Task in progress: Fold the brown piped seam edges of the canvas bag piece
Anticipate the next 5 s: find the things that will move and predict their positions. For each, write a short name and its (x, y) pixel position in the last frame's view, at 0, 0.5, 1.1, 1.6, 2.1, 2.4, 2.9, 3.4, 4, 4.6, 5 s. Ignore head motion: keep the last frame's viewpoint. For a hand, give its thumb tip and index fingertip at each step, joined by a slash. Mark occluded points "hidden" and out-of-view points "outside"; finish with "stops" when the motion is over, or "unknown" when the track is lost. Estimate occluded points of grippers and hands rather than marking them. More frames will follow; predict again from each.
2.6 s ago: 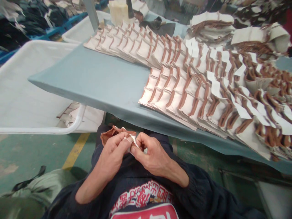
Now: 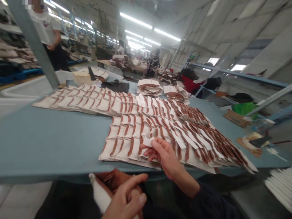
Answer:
white label strip: (149, 142) (117, 204) (81, 212) outside outside outside outside outside outside outside outside
right hand: (150, 140)/(148, 148) outside (117, 197)/(114, 200) outside outside outside outside outside outside outside outside

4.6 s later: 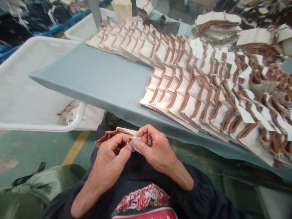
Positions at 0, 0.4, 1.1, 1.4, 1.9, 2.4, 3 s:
cream canvas bag piece with brown lining: (123, 140) (124, 141) (123, 140) (122, 140) (126, 146) (134, 159) (128, 156)
white label strip: (136, 144) (145, 166) (143, 169) (139, 174) (135, 185) (135, 192) (140, 195)
left hand: (132, 144)/(135, 148) (129, 147)/(131, 158) (132, 143)/(135, 152) (124, 148)/(130, 155) (121, 151)/(131, 159) (126, 160)/(138, 157) (133, 158)/(123, 170)
right hand: (132, 140)/(137, 140) (127, 150)/(140, 147) (133, 145)/(131, 127) (128, 147)/(135, 143) (130, 155)/(142, 156) (130, 151)/(140, 156) (132, 169)/(148, 172)

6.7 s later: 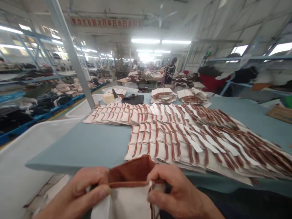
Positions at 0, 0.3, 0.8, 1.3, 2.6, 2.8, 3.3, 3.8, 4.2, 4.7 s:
cream canvas bag piece with brown lining: (130, 195) outside outside (153, 214) (141, 207) (144, 205) (153, 202) (151, 202) (141, 206) (136, 209)
right hand: (145, 200)/(146, 192) outside/(143, 214) outside/(140, 203) (146, 199)/(152, 182) (144, 189)/(145, 186) (145, 189)/(151, 191) (154, 193)/(162, 193) (153, 188)/(153, 196) (142, 195)/(143, 194) (140, 194)/(142, 197)

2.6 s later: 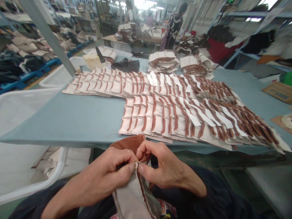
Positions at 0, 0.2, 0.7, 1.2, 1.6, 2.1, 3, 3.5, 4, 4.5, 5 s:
cream canvas bag piece with brown lining: (135, 186) (138, 184) (148, 178) (146, 178) (135, 181) (130, 184) (149, 175) (144, 176) (137, 178) (144, 180) (143, 177)
left hand: (135, 165)/(126, 180) (136, 167)/(131, 182) (147, 171)/(147, 178) (137, 172)/(139, 185) (126, 167)/(128, 181) (124, 171)/(123, 180) (139, 164)/(146, 162) (136, 164)/(139, 172) (134, 185)/(128, 186) (146, 177)/(131, 185) (137, 191)/(125, 208)
right hand: (138, 167)/(140, 164) (139, 167)/(146, 169) (149, 168)/(157, 169) (149, 165)/(148, 172) (136, 171)/(136, 169) (133, 169)/(135, 170) (149, 169)/(152, 171) (150, 168)/(150, 176) (142, 174)/(143, 185) (145, 177)/(145, 179) (147, 183)/(148, 185)

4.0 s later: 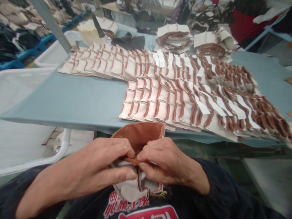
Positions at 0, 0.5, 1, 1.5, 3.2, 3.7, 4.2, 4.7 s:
cream canvas bag piece with brown lining: (136, 163) (143, 165) (142, 162) (134, 165) (149, 173) (137, 170) (132, 171) (129, 165)
left hand: (132, 170)/(126, 170) (146, 163)/(129, 170) (135, 175)/(122, 190) (104, 157)/(110, 161) (134, 145)/(134, 155) (133, 149)/(128, 166) (130, 147)/(130, 163) (131, 145)/(126, 164)
right hand: (142, 160)/(141, 170) (144, 162)/(144, 164) (146, 168)/(146, 170) (146, 162)/(150, 149) (145, 146)/(146, 150) (144, 152)/(143, 152) (141, 149)/(142, 151) (139, 145)/(139, 148)

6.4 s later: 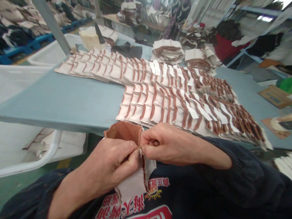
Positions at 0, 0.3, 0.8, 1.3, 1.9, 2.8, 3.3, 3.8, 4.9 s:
cream canvas bag piece with brown lining: (131, 164) (130, 165) (132, 166) (137, 168) (139, 166) (135, 171) (134, 175) (139, 173) (145, 159)
left hand: (134, 149)/(126, 166) (135, 147)/(122, 165) (133, 149)/(123, 171) (128, 142)/(125, 162) (134, 146)/(133, 153) (129, 151)/(130, 163) (130, 160)/(131, 174) (136, 158)/(134, 172) (139, 142)/(137, 151)
right hand: (148, 152)/(153, 158) (143, 151)/(148, 163) (151, 134)/(140, 126) (141, 147)/(139, 151) (142, 145)/(140, 149) (139, 147)/(138, 154) (139, 156)/(138, 162) (145, 154)/(146, 162) (148, 140)/(146, 145)

